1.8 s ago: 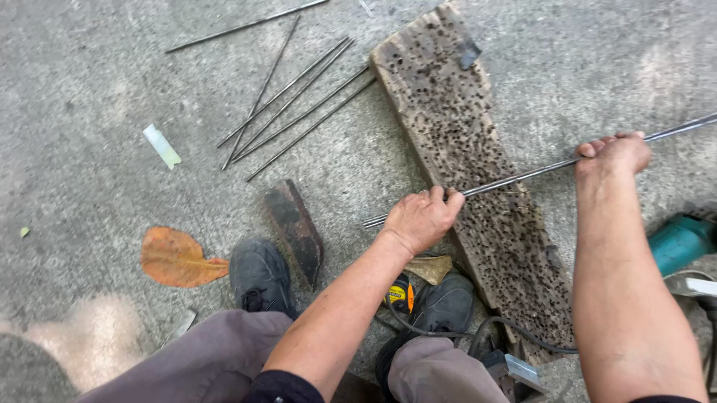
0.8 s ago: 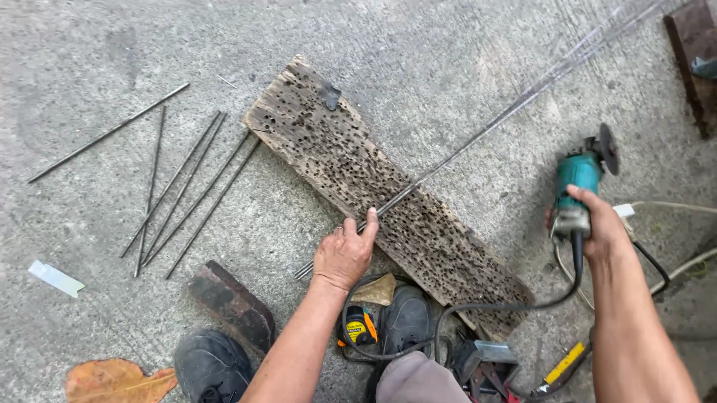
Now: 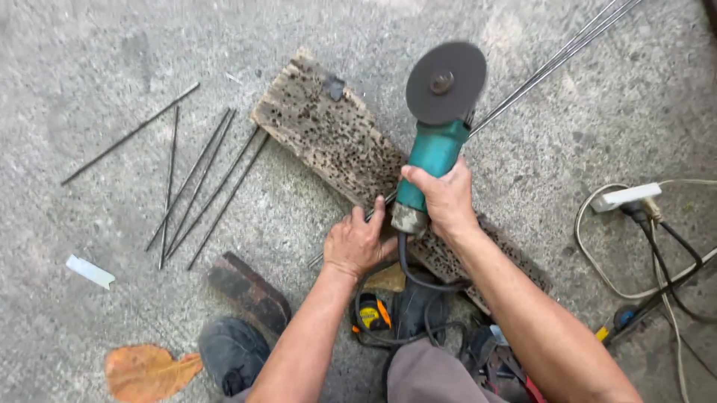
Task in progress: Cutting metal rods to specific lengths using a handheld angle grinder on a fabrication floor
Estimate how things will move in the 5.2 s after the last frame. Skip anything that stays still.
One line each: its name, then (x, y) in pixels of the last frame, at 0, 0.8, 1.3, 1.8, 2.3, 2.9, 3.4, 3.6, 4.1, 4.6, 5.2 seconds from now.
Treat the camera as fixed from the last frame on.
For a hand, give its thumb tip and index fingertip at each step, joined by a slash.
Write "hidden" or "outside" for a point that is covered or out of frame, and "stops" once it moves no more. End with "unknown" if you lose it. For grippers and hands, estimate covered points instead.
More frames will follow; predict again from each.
teal angle grinder: (435, 146) (523, 184) (515, 181) (516, 180) (518, 178) (519, 179) (524, 177) (528, 174) (528, 177) (529, 183) (528, 185)
bundle of long metal rods: (487, 121) (490, 126) (487, 127) (490, 126) (494, 120) (493, 122) (487, 117) (498, 111) (500, 112) (501, 120) (493, 123)
short metal rod: hidden hidden hidden hidden hidden hidden hidden hidden hidden (323, 175) (325, 214)
left hand: (402, 242)/(380, 199) (383, 215)/(382, 204) (383, 214)/(382, 204) (383, 213)/(382, 203) (384, 214)/(382, 202) (378, 215)/(381, 198) (381, 210)/(377, 203) (380, 208)/(379, 206) (367, 210)/(365, 209) (378, 194)/(364, 201) (375, 210)/(360, 223)
right hand: (399, 172)/(427, 157) (510, 216)/(540, 186) (505, 215)/(535, 182) (509, 217)/(535, 184) (509, 215)/(536, 182) (517, 213)/(546, 196) (519, 208)/(549, 191) (521, 207)/(551, 191) (523, 209)/(549, 200) (523, 216)/(549, 200) (521, 217)/(554, 205)

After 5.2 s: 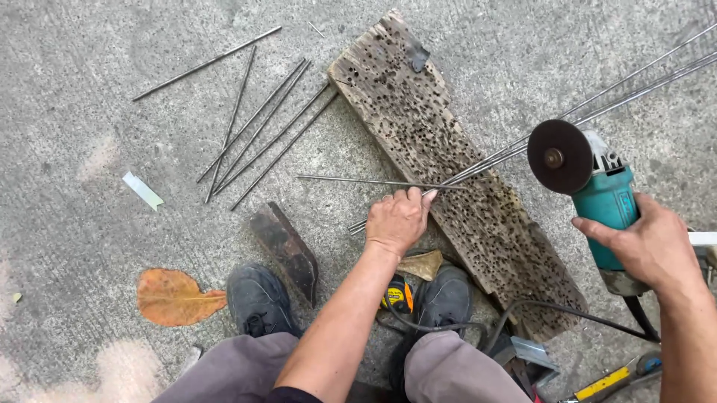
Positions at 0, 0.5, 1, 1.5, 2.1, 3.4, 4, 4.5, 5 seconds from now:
teal angle grinder: (599, 196) (598, 198) (590, 192) (589, 189) (589, 194) (586, 199) (586, 196) (585, 186) (578, 195)
right hand: (583, 227)/(620, 222) (583, 231)/(616, 217) (574, 226)/(605, 197) (575, 223)/(605, 192) (573, 229)/(606, 201) (568, 234)/(603, 209) (564, 232)/(602, 207) (560, 224)/(596, 203) (560, 231)/(599, 208)

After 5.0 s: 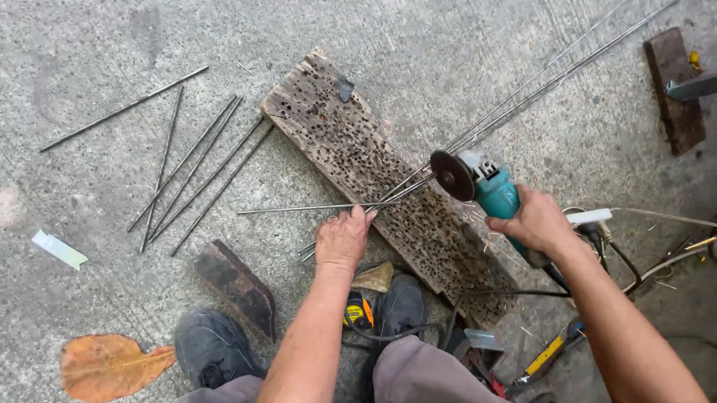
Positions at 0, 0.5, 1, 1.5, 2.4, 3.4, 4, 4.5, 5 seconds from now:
teal angle grinder: (494, 193) (497, 190) (491, 188) (490, 182) (536, 209) (494, 183) (472, 173) (482, 185) (475, 188)
bundle of long metal rods: (482, 130) (485, 135) (481, 135) (508, 122) (572, 86) stops
bunch of short cut rods: hidden hidden hidden (374, 214) (224, 154) (318, 162) stops
left hand: (373, 216)/(355, 224) (371, 218)/(353, 225) (371, 218)/(352, 225) (373, 220)/(354, 227) (209, 192)/(196, 187) (437, 228)/(430, 201) (470, 229)/(451, 229) (481, 265)/(460, 262) (432, 135)/(439, 112)
right hand: (486, 226)/(513, 201) (489, 222)/(510, 197) (484, 218)/(506, 192) (479, 215)/(503, 191) (533, 222)/(522, 221) (476, 203)/(489, 194) (455, 197)/(465, 184) (478, 204)/(461, 194) (464, 200)/(456, 196)

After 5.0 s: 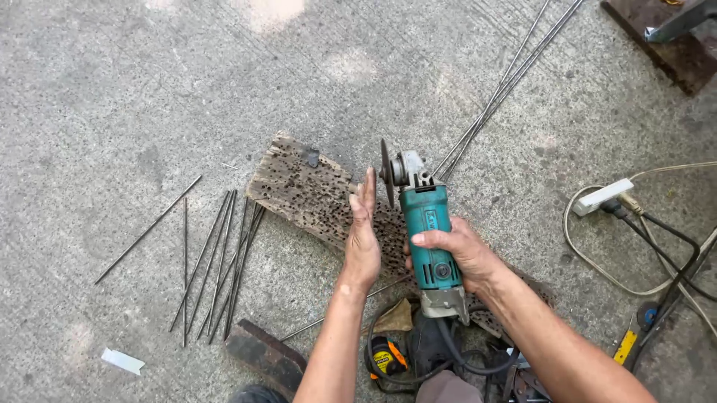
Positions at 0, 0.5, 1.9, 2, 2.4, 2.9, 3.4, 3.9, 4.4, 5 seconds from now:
teal angle grinder: (427, 224) (421, 222) (419, 221) (418, 221) (417, 220) (417, 220) (418, 221) (415, 215) (413, 215) (445, 248)
right hand: (416, 240)/(416, 235) (412, 237)/(412, 234) (408, 235)/(409, 235) (408, 236)/(410, 235) (408, 235)/(409, 233) (407, 235)/(408, 233) (408, 238)/(410, 234) (397, 255)/(422, 226) (396, 258)/(427, 226) (481, 263)/(425, 260)

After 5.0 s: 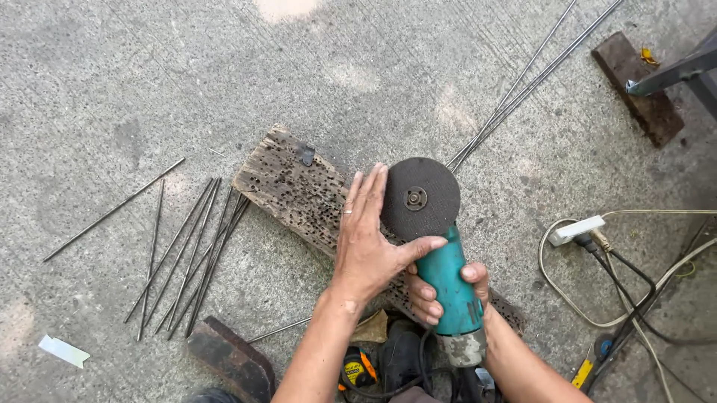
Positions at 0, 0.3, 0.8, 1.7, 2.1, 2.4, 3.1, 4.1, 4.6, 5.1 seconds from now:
teal angle grinder: (439, 257) (436, 255) (449, 231) (521, 228) (522, 237) (504, 228) stops
bundle of long metal rods: (524, 90) (524, 90) (524, 90) (524, 90) (551, 87) (582, 55) (606, 52) (604, 63) (613, 62) (552, 68)
left hand: (440, 248)/(384, 170) (433, 240)/(393, 185) (458, 307)/(448, 287) (415, 232)/(401, 225) (423, 207)/(418, 207) (422, 211)/(421, 216) (487, 207)/(479, 223) (387, 234)/(400, 237) (453, 219)/(452, 232) (331, 244)/(326, 244)
right hand: (471, 274)/(416, 268) (464, 268)/(414, 258) (476, 255)/(431, 234) (503, 241)/(515, 227) (499, 254)/(531, 235) (558, 214)/(569, 206) (536, 88)/(523, 94) (473, 118)/(457, 139) outside (455, 120)/(438, 116)

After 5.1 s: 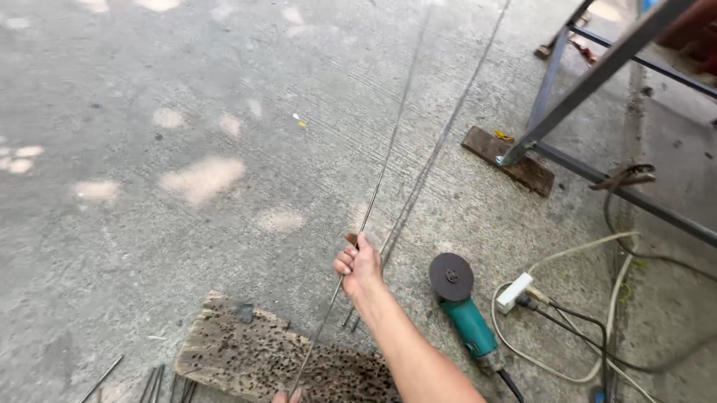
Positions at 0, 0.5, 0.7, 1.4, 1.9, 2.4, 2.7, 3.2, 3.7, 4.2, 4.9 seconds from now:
bundle of long metal rods: (406, 185) (439, 177) (440, 179) (391, 225) (407, 195) (416, 185) (397, 222) (337, 281) (341, 315) stops
left hand: (303, 385)/(298, 386) (361, 359)/(354, 391) (375, 347)/(364, 389) (340, 295)/(340, 301) (347, 298)/(344, 303) (361, 324)/(352, 326) outside outside outside outside outside
right hand: (365, 233)/(350, 236) (423, 196)/(411, 203) (434, 216)/(425, 216) (376, 263)/(367, 279) (372, 267)/(377, 273) (388, 241)/(379, 248) (332, 342)/(326, 358) (340, 306)/(351, 304) (330, 312)/(331, 316) stops

